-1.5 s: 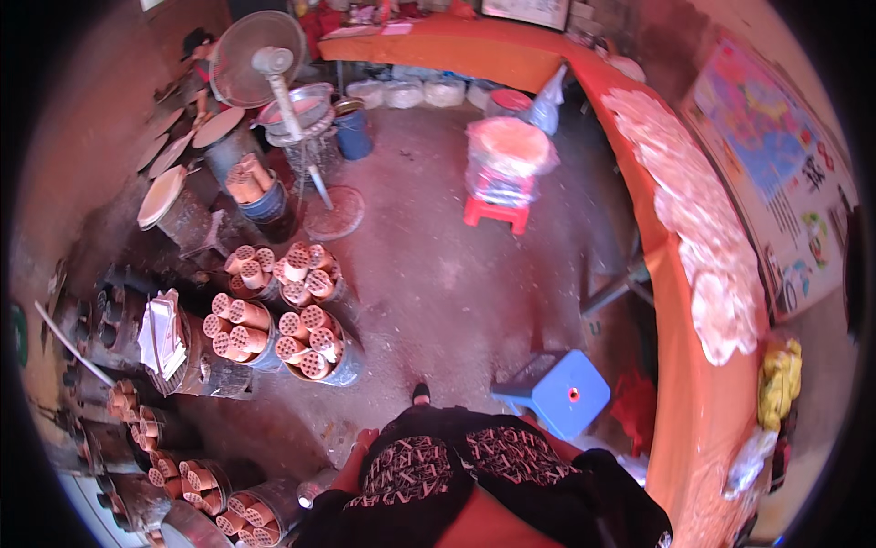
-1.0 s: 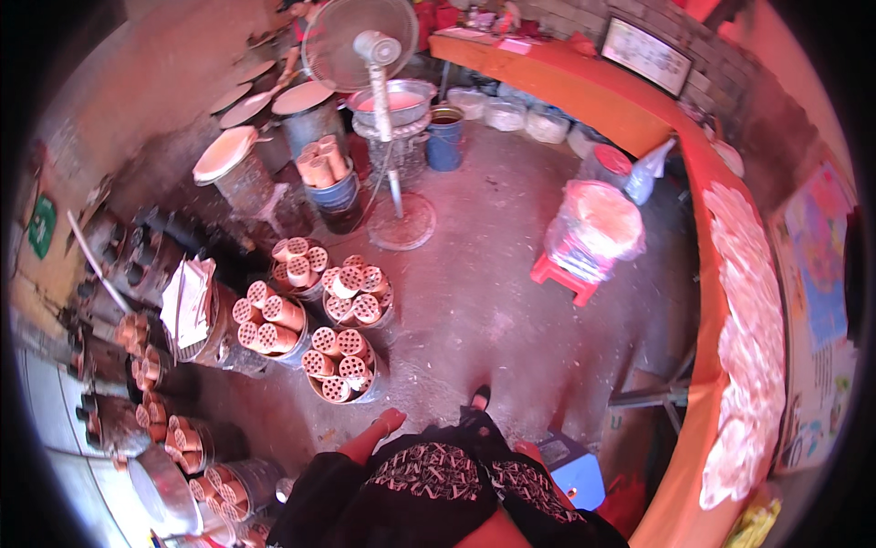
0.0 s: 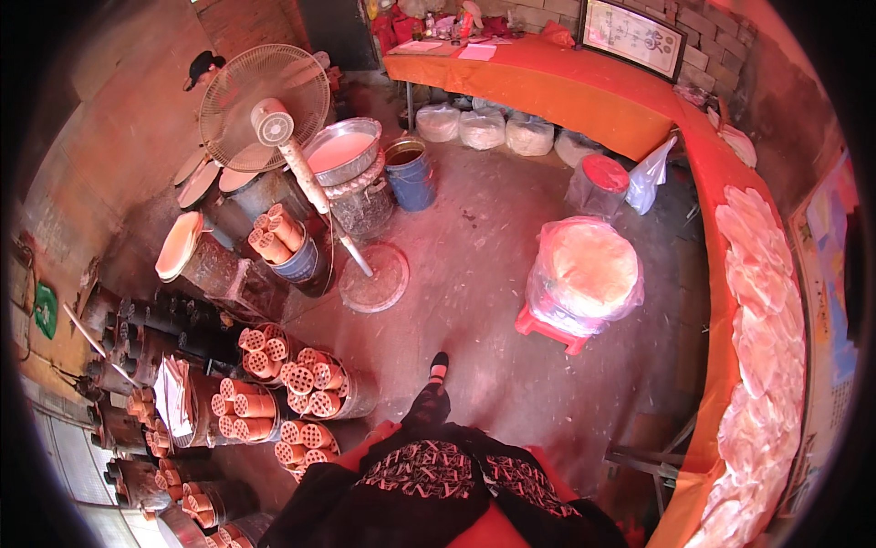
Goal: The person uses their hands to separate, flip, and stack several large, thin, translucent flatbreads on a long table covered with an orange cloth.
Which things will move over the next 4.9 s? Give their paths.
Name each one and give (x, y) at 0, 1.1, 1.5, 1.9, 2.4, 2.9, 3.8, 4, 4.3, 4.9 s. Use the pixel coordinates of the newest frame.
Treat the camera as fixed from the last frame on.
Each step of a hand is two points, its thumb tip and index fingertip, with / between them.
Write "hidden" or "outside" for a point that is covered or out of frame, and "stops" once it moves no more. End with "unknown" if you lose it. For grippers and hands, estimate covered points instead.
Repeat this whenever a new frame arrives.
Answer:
left hand: (400, 424)/(392, 430) (417, 296)/(410, 300) (423, 253)/(416, 258) (454, 205)/(447, 207) (502, 176)/(497, 177) (534, 177)/(531, 176) (704, 184)/(703, 187) (714, 191)/(712, 194) (716, 201)/(715, 202) (730, 187)/(731, 187)
right hand: (517, 437)/(515, 438) (528, 322)/(530, 326) (519, 237)/(519, 237) (546, 275)/(545, 282) (530, 236)/(531, 247) (594, 227)/(593, 232) (715, 214)/(718, 220) (721, 208)/(728, 213) (721, 204)/(731, 212) (747, 214)/(747, 216)

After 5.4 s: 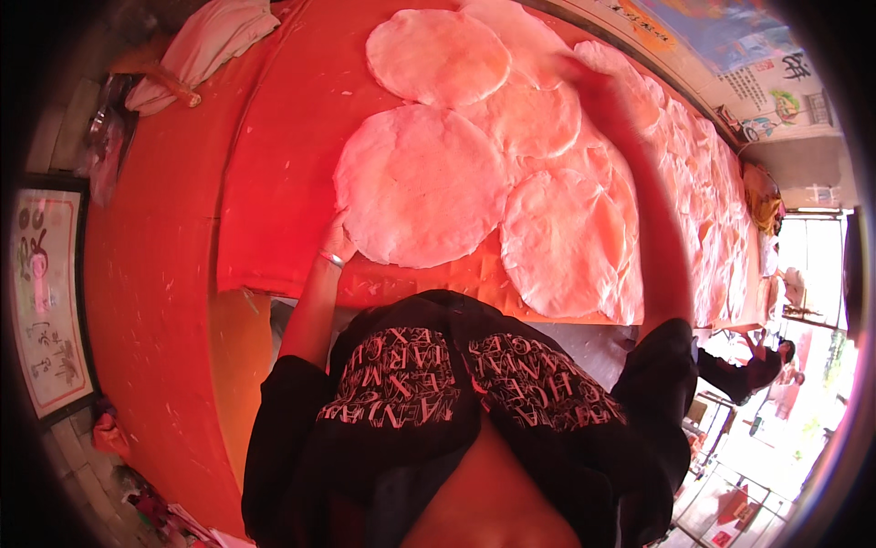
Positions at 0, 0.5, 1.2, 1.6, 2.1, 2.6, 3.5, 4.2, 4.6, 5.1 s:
thin round flatbread: (527, 48) (410, 183) (310, 173) (276, 211) stops
thin round flatbread: (438, 58) (438, 58) (438, 58) (432, 59) (469, 106) (484, 190) (589, 196) (504, 164) (484, 197) (356, 133)
thin round flatbread: hidden hidden hidden hidden hidden hidden (469, 194) (439, 231) hidden hidden
left hand: (349, 207)/(358, 198) (350, 196)/(357, 189) (354, 217)/(328, 195) (354, 222)/(327, 200) (368, 192)/(385, 186) (421, 193)/(434, 191) (417, 207)/(418, 201) (399, 200)/(412, 197) (431, 182)/(430, 166) (304, 195)/(307, 195)
right hand: (571, 71)/(563, 56) (461, 261)/(447, 233) (477, 103)/(502, 96) (455, 96)/(467, 98) (536, 134)/(534, 127) (452, 234)/(473, 201) (640, 178)/(638, 172) (483, 221)/(478, 219) (474, 258)/(474, 241) (519, 194)/(516, 188)

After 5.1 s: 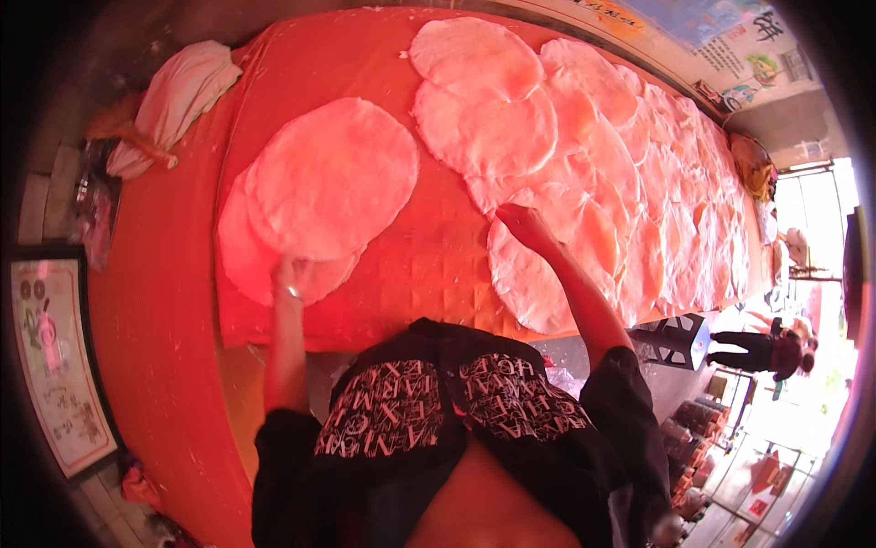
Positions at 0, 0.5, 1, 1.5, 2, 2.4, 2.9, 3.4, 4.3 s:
thin round flatbread: (476, 59) (476, 59) (477, 56) (475, 196) (638, 186) (519, 230) (374, 179) (293, 178) (293, 178)
thin round flatbread: hidden hidden hidden (452, 263) (462, 274) (441, 280) hidden hidden hidden
thin round flatbread: (486, 132) (486, 132) (486, 132) (486, 132) (486, 132) (486, 132) (486, 132) (486, 132) (483, 231)
left hand: (292, 246)/(296, 246) (373, 278)/(374, 284) (373, 277)/(376, 285) (417, 234)/(420, 228) (403, 256)/(411, 247) (405, 245)/(415, 235) (322, 158)/(332, 147) (366, 285)/(374, 283) (418, 228)/(438, 222)
right hand: (502, 217)/(499, 210) (459, 115)/(476, 95) (485, 92)/(486, 89) (501, 260)/(499, 255) (686, 195)/(695, 199) (489, 272)/(481, 258) (505, 245)/(501, 232) (462, 183)/(475, 162) (487, 308)/(492, 270)

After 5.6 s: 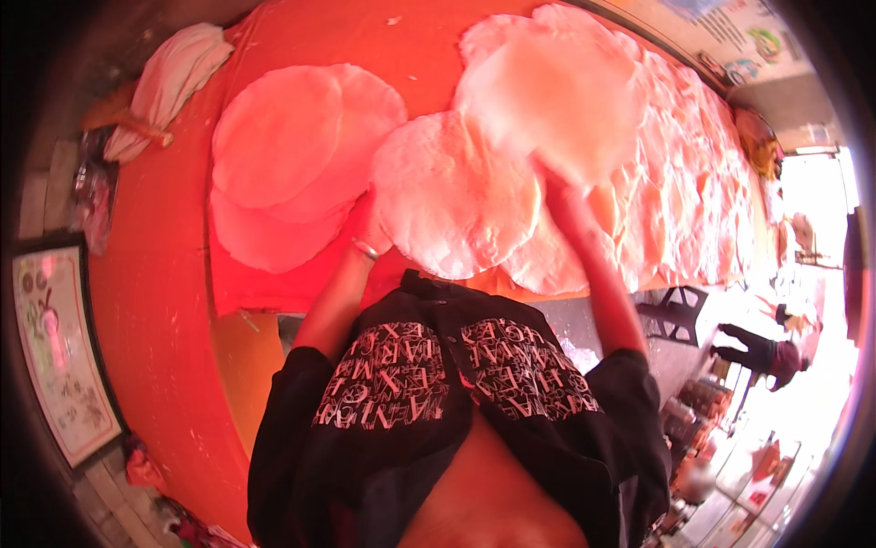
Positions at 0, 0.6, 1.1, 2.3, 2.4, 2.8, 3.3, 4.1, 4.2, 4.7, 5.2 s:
thin round flatbread: (550, 110) (389, 129) (360, 155) (372, 142) stops
thin round flatbread: (547, 218) (547, 218) (547, 218) (628, 200) (666, 192) (493, 171) (334, 115) (272, 163) stops
thin round flatbread: hidden hidden hidden (478, 206) (472, 208) (461, 256) hidden hidden hidden hidden hidden
thin round flatbread: (526, 64) (526, 64) (526, 64) (526, 64) (526, 64) (526, 64) (526, 64) (517, 57) (518, 57) (530, 101) (502, 180)
left hand: (379, 185)/(403, 176) (318, 143)/(323, 128) (326, 210)/(326, 203) (423, 204)/(429, 199) (412, 202)/(418, 198) (426, 181)/(433, 175) (271, 145)/(282, 134) (342, 251)/(341, 253) (342, 251)/(341, 253) (426, 194)/(429, 192) (423, 168)/(414, 152)
right hand: (552, 178)/(544, 161) (519, 218)/(523, 202) (482, 242)/(504, 206) (688, 190)/(686, 188) (715, 181)/(712, 176) (490, 239)/(484, 227) (517, 197)/(519, 184) (507, 111)/(518, 94) (521, 109)/(521, 99) (527, 171)/(518, 160) (522, 258)/(515, 243)

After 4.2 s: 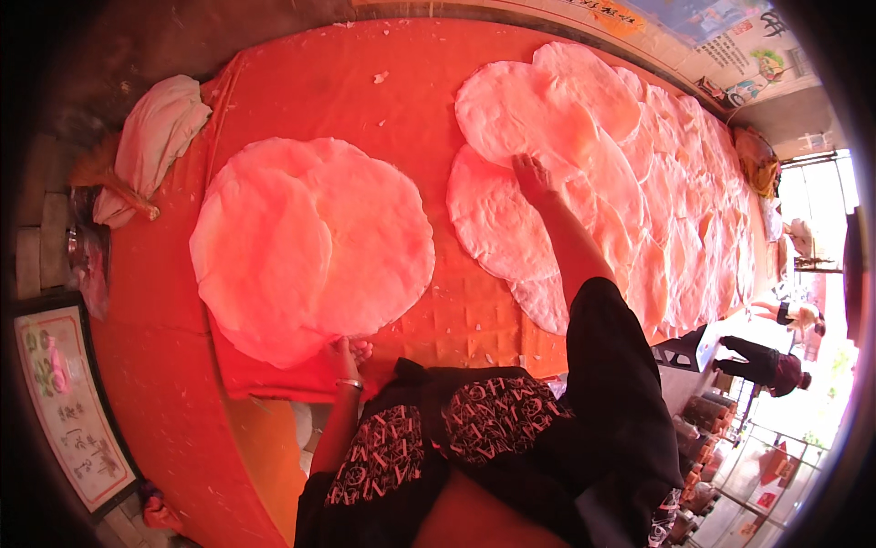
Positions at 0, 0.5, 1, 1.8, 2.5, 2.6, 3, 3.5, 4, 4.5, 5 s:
thin round flatbread: (515, 115) (532, 193) (502, 289) (616, 193) (328, 175) (331, 185) (331, 185) (331, 185) (331, 185) hidden hidden
thin round flatbread: hidden hidden hidden (353, 266) (307, 303) (313, 306) (314, 311) (314, 311) (314, 311) hidden hidden
thin round flatbread: (495, 219) (495, 219) (495, 219) (495, 219) (495, 219) (495, 219) (495, 219) (514, 254) (491, 295) (435, 262) (286, 223)
thin round flatbread: hidden hidden hidden hidden hidden hidden hidden hidden (497, 200) (513, 181) (504, 222)
left hand: (342, 336)/(342, 337) (424, 297)/(427, 286) (419, 264)/(408, 243) (260, 224)/(257, 220) (370, 308)/(345, 281) (370, 311)/(344, 283) (363, 306)/(341, 281) (442, 247)/(446, 241) (438, 284)/(444, 266) (348, 201)/(369, 186) (232, 261)/(203, 252)
right hand: (518, 172)/(518, 159) (527, 262)/(517, 249) (522, 360)/(515, 345) (697, 256)/(699, 238) (351, 276)/(338, 250) (379, 290)/(367, 261) (504, 237)/(507, 226) (527, 305)/(522, 295) (560, 286)/(561, 256) (566, 250)/(563, 238) (579, 207)/(576, 198)

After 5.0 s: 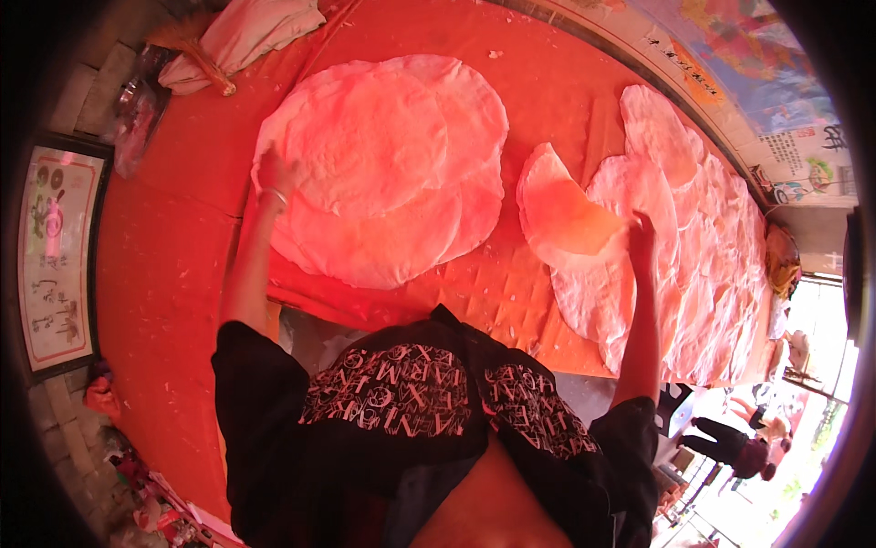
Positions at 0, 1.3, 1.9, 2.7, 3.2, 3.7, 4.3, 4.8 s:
thin round flatbread: (568, 212) (441, 196) (422, 185) stops
thin round flatbread: hidden (597, 268) (599, 266) (515, 262) (503, 254) (493, 254) (491, 257) (488, 241)
thin round flatbread: hidden hidden hidden (644, 325) (641, 317) (613, 266) (617, 274) (636, 302)
left hand: (295, 158)/(271, 137) (398, 216)/(402, 213) (492, 287)/(493, 281) (460, 241)/(467, 234) (443, 235)/(451, 230) (458, 230)/(471, 229) (495, 210)/(495, 204) (543, 265)/(564, 290)
right hand: (631, 226)/(629, 218) (548, 302)/(577, 280) (561, 318)/(571, 294) (569, 266)/(581, 254) (614, 300)/(620, 297) (567, 264)/(565, 255) (657, 261)/(655, 249) (705, 285)/(707, 259)

